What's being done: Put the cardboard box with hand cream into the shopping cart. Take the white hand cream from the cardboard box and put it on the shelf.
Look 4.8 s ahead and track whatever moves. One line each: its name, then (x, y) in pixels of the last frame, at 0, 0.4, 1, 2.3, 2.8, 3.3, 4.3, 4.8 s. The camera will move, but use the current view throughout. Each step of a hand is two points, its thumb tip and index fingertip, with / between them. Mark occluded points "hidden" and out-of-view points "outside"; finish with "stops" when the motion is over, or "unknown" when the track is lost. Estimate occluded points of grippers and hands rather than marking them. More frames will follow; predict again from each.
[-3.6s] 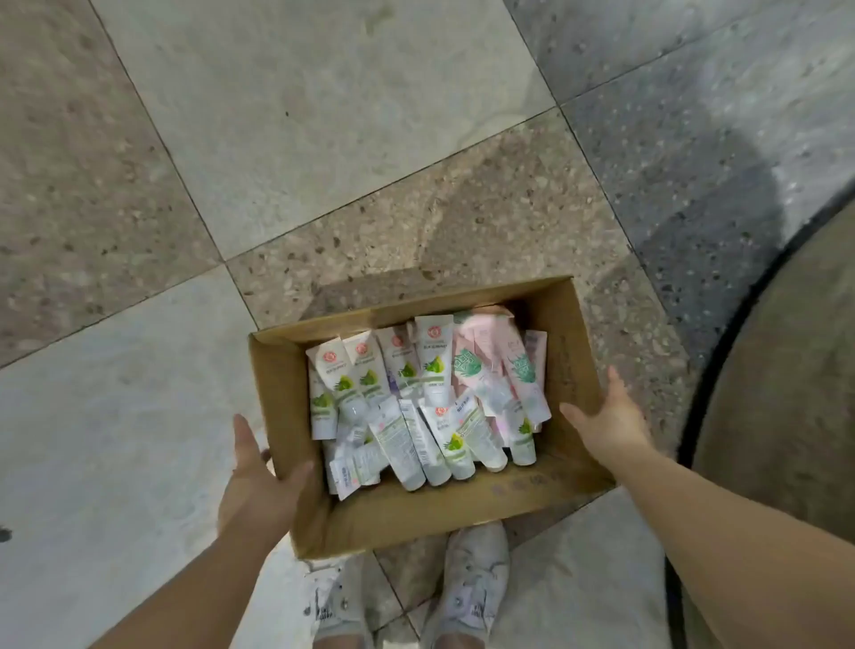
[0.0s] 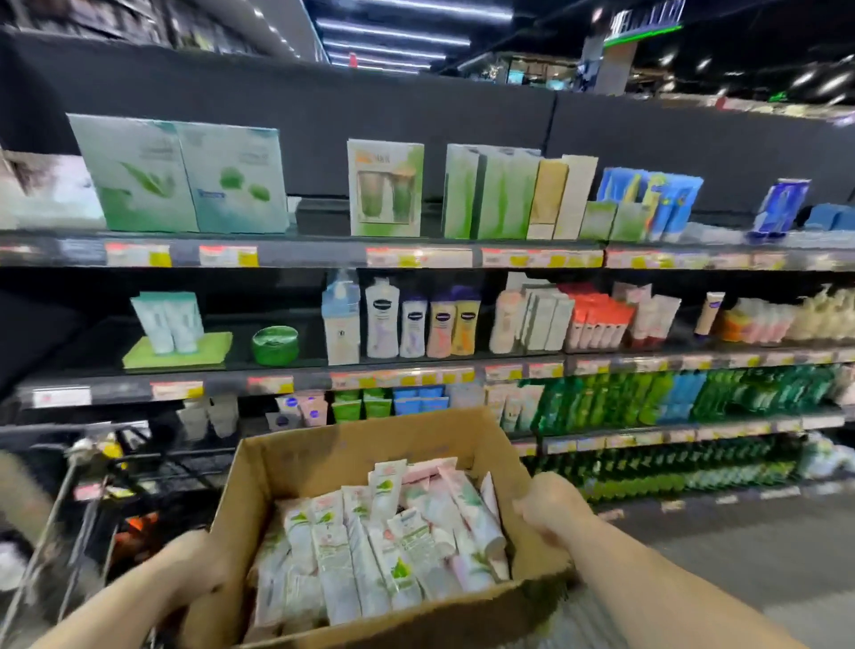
open cardboard box: hidden hidden (420, 544) (419, 503) (419, 503) (419, 503) (419, 503) hidden
white hand cream tube with green leaf: (385, 491) (385, 491) (385, 491) (385, 491) (385, 483) (377, 491) (476, 326) (722, 276)
white hand cream tube with green leaf: hidden hidden hidden hidden hidden (437, 589) (469, 377) (682, 309)

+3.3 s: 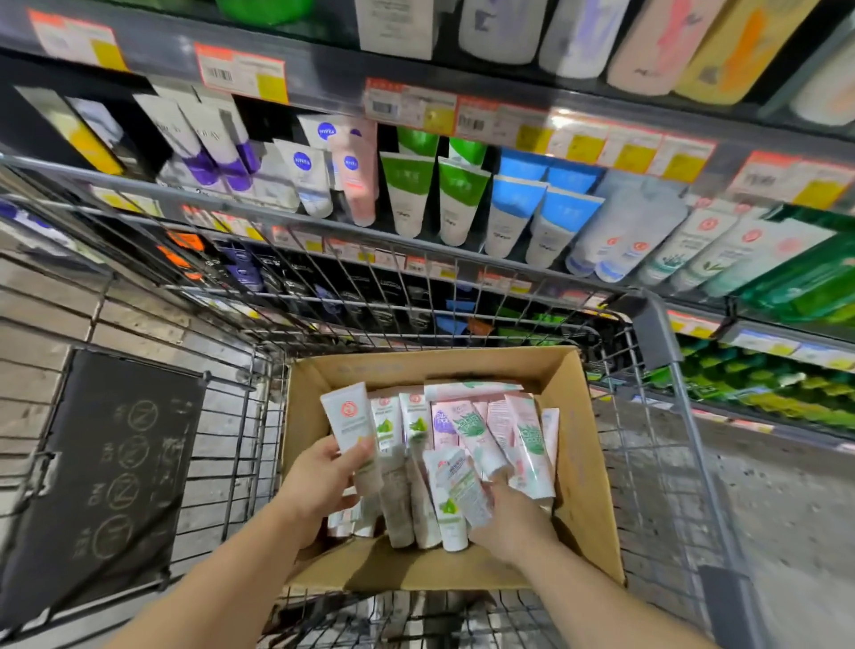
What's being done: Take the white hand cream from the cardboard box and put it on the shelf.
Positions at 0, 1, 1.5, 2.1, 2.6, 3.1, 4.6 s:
white hand cream tube with green leaf: (468, 491) (814, 193) hidden hidden hidden hidden hidden
left hand: (373, 439)/(374, 444) (735, 207)/(743, 241) unknown
right hand: (474, 522)/(493, 471) (718, 287)/(683, 262) unknown

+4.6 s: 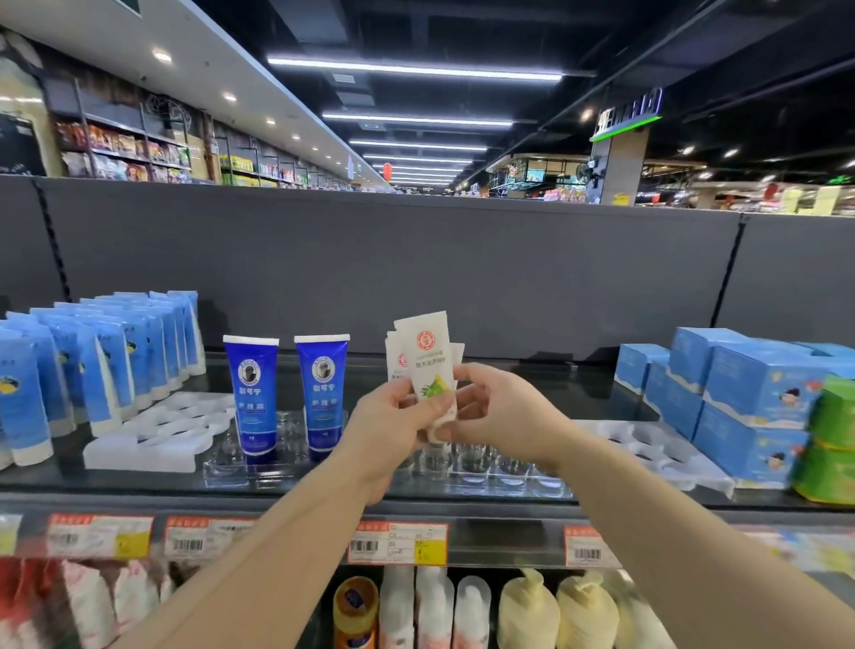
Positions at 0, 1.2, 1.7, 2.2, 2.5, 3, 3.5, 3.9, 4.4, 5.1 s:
white hand cream tube with green leaf: (429, 372) (475, 388) stops
left hand: (448, 397)/(446, 377) (443, 483)/(448, 444) (444, 487)/(448, 448) (339, 524)/(343, 468) outside unknown
right hand: (433, 427)/(431, 376) (466, 416)/(465, 396) (466, 421)/(468, 407) (440, 468)/(471, 447) outside/(20, 603) unknown

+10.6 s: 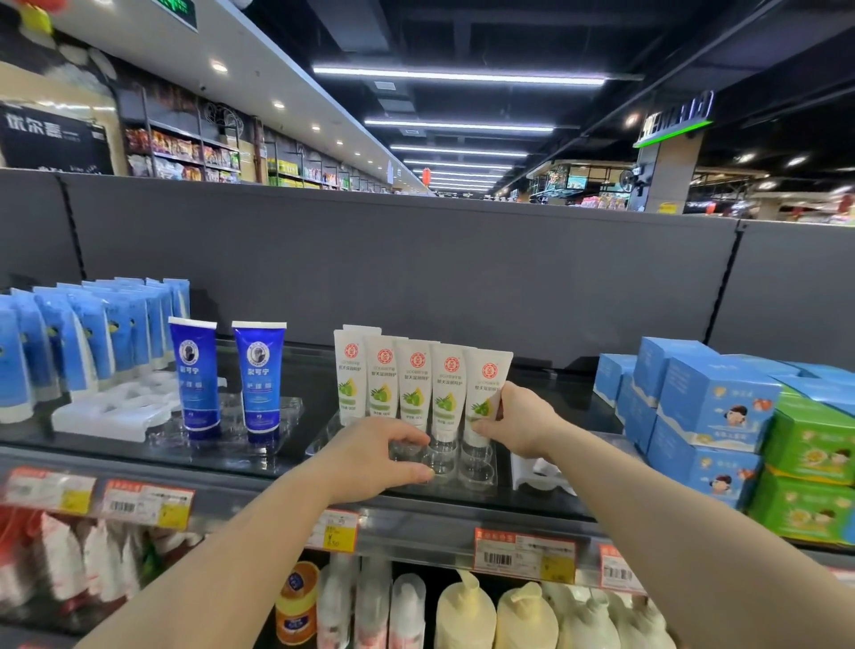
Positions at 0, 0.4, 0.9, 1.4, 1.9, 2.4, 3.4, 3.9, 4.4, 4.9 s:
left hand: (431, 466)/(434, 431) (436, 465)/(436, 426) (112, 523)/(120, 485) unknown
right hand: (469, 425)/(476, 405) (489, 391)/(512, 376) (134, 496)/(171, 439) unknown

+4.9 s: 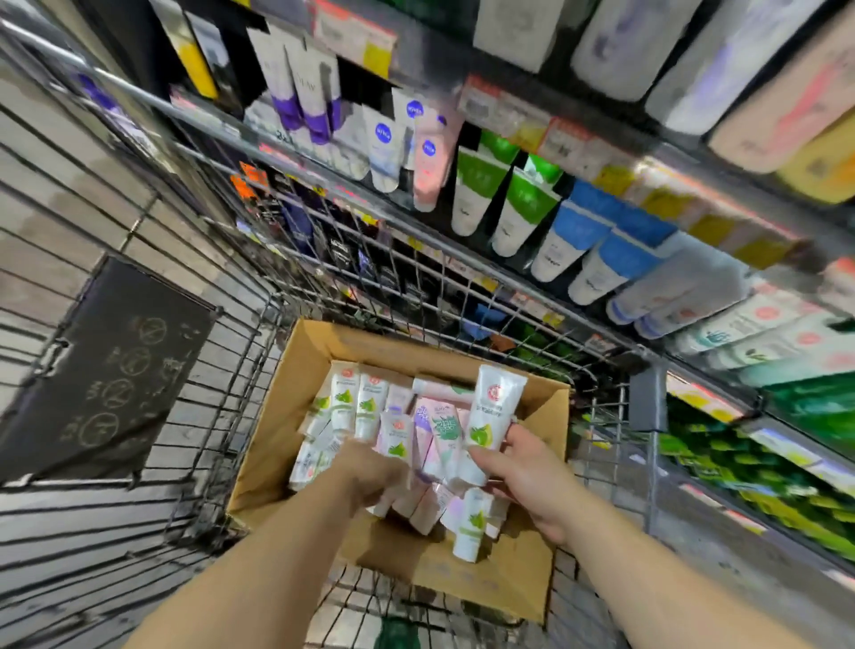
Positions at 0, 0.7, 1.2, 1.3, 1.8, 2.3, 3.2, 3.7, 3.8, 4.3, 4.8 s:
white hand cream tube with green leaf: (488, 423) outside hidden hidden hidden hidden hidden hidden hidden hidden hidden
white hand cream tube with green leaf: (393, 452) outside hidden hidden hidden hidden hidden hidden hidden hidden hidden
left hand: (398, 486)/(390, 477) outside unknown
right hand: (466, 449)/(468, 430) outside unknown

